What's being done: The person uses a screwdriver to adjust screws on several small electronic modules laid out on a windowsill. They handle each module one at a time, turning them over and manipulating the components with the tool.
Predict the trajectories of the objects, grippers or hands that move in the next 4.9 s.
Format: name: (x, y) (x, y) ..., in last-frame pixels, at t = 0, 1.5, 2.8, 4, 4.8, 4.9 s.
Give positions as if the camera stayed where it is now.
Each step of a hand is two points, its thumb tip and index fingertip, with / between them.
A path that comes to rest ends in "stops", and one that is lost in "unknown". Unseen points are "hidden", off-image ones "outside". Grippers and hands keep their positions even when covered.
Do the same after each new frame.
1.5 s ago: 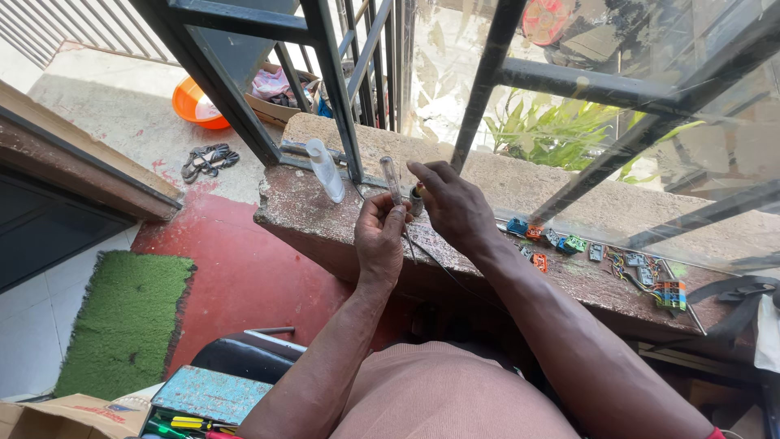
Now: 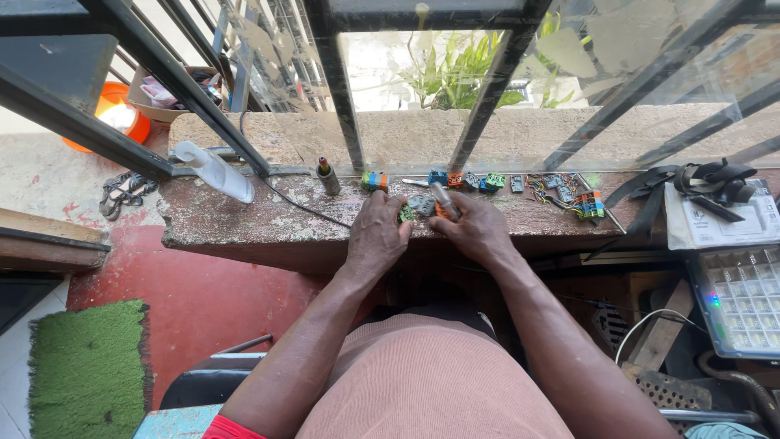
clear-handled screwdriver: (448, 207) (466, 199) (474, 202) (521, 194) (503, 175) (491, 182)
orange electronic module: (441, 210) hidden (450, 208) (452, 207) (458, 208) (461, 210)
left hand: (411, 228)/(403, 201) (445, 220)/(434, 209) (439, 203)/(438, 200) (446, 221)/(439, 195) (460, 222)/(459, 196) (464, 223)/(462, 194)
right hand: (429, 223)/(441, 201) (447, 209)/(446, 204) (463, 216)/(454, 200) (488, 196)/(493, 195) (485, 205)/(474, 199) (479, 205)/(469, 196)

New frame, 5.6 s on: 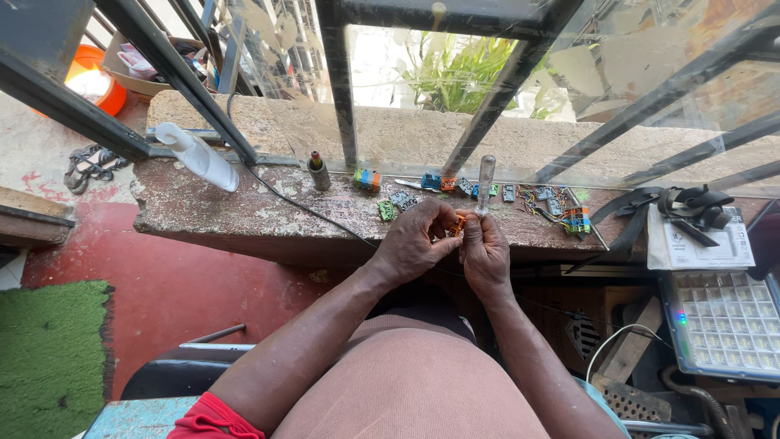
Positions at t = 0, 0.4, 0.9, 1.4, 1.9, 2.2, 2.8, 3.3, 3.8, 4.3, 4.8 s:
clear-handled screwdriver: (483, 205) (541, 207) (527, 212) (520, 217) (526, 209) (530, 207) (528, 214) (518, 216) (505, 218) (516, 200) (516, 205)
left hand: (460, 242)/(453, 219) (453, 237)/(443, 219) (457, 231)/(449, 209) (441, 219)/(443, 207) (444, 226)/(463, 202) (457, 232)/(468, 201) (457, 227)/(448, 210) (456, 225)/(447, 208) (457, 226)/(447, 210) (454, 226)/(446, 209) (447, 219)/(439, 222)
right hand: (471, 220)/(456, 216) (524, 214)/(501, 222) (496, 213)/(491, 207) (485, 214)/(492, 215) (493, 209)/(508, 205) (507, 206)/(510, 201) (518, 204)/(510, 206) (507, 206)/(501, 207) (477, 207)/(475, 215) (500, 187)/(486, 198) (498, 190)/(490, 198)

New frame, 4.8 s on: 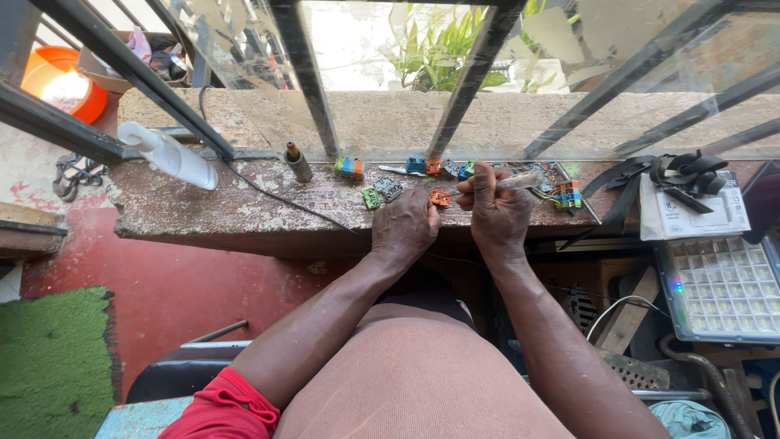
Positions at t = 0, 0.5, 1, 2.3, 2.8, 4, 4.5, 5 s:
clear-handled screwdriver: (497, 185) (499, 187) (498, 187) (529, 196) (518, 198) (513, 192) (505, 194) (504, 195)
left hand: (431, 204)/(423, 208) (426, 198)/(421, 205) (416, 200)/(414, 193) (449, 219)/(424, 196) (451, 213)/(450, 191) (432, 208)/(428, 199) (434, 208)/(428, 205) (435, 209)/(427, 205)
right hand: (479, 171)/(472, 180) (478, 170)/(472, 176) (480, 171)/(473, 180) (513, 176)/(503, 184) (505, 182)/(498, 183) (502, 179)/(500, 180) (492, 185)/(490, 183) (491, 185)/(489, 186)

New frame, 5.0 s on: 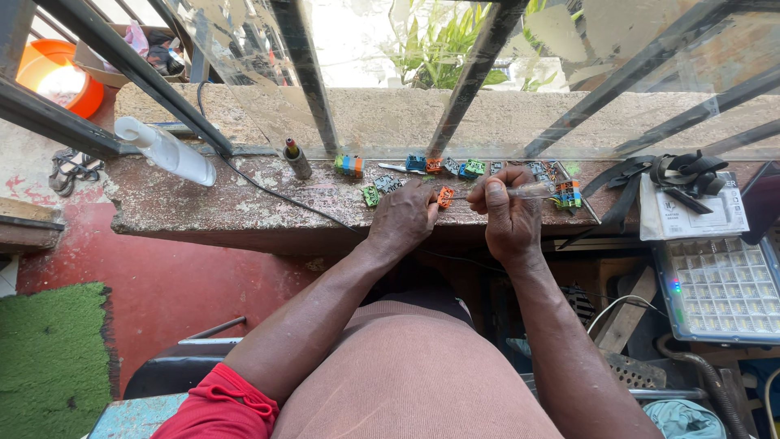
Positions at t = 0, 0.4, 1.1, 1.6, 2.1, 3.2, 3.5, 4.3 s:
clear-handled screwdriver: (507, 193) (504, 193) (515, 160) (514, 154) (510, 185) (498, 189) (493, 192) (485, 167)
right hand: (494, 182)/(492, 184) (490, 182)/(487, 184) (502, 156)/(499, 154) (497, 153)/(497, 146) (495, 178)/(491, 173) (483, 178)/(484, 169) (473, 181)/(470, 174) (464, 161)/(465, 151)

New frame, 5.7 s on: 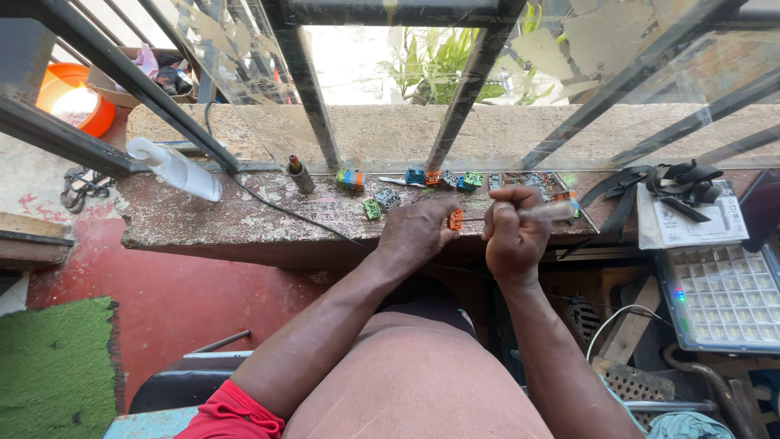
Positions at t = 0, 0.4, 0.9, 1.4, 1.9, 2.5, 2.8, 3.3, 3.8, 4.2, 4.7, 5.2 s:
clear-handled screwdriver: (520, 215) (580, 202) (562, 212) (549, 206) (527, 206) (542, 210) (548, 212) (549, 213) (537, 213) stops
orange electronic module: (455, 219) (459, 208) (479, 197) stops
blue electronic module: (414, 177) (414, 177) (414, 177) (414, 177) (414, 177) (422, 182) (434, 194) (456, 216) (454, 218) (454, 218) (450, 216) (448, 226)
left hand: (457, 236)/(457, 205) (469, 226)/(446, 208) (472, 217)/(457, 212) (454, 242)/(453, 232) (399, 186)/(395, 177) (410, 179)/(407, 181) (416, 176)/(410, 176) (456, 218)/(446, 220) (440, 226)/(432, 219) (419, 201)/(416, 203) (453, 228)/(449, 202) (453, 206)/(440, 204)
right hand: (502, 202)/(495, 196) (564, 186)/(560, 177) (546, 196)/(543, 187) (533, 190)/(530, 183) (510, 192)/(507, 183) (525, 197)/(523, 186) (532, 199)/(528, 189) (534, 199)/(532, 190) (521, 201)/(518, 191) stops

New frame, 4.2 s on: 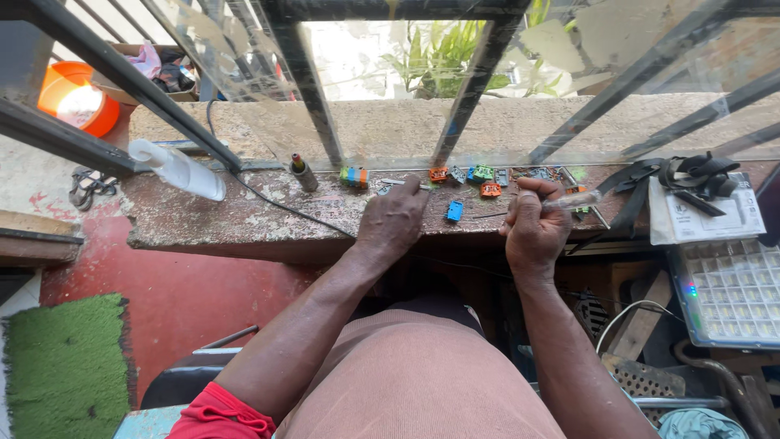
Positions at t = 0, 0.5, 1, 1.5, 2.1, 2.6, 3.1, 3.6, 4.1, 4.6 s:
clear-handled screwdriver: (542, 206) (540, 200) (540, 202) (534, 201) (521, 204) (509, 201) (515, 201) (513, 206) stops
left hand: (421, 195)/(418, 198) (455, 222)/(452, 196) (456, 200)/(442, 198) (436, 224)/(466, 200) (443, 231)/(428, 218) (436, 222)/(431, 221) stops
right hand: (525, 192)/(522, 182) (521, 186)/(518, 177) (521, 189)/(518, 181) (536, 188)/(507, 194) (511, 192)/(504, 188) (497, 191)/(490, 186) (504, 188)/(496, 187) (503, 192)/(496, 192) stops

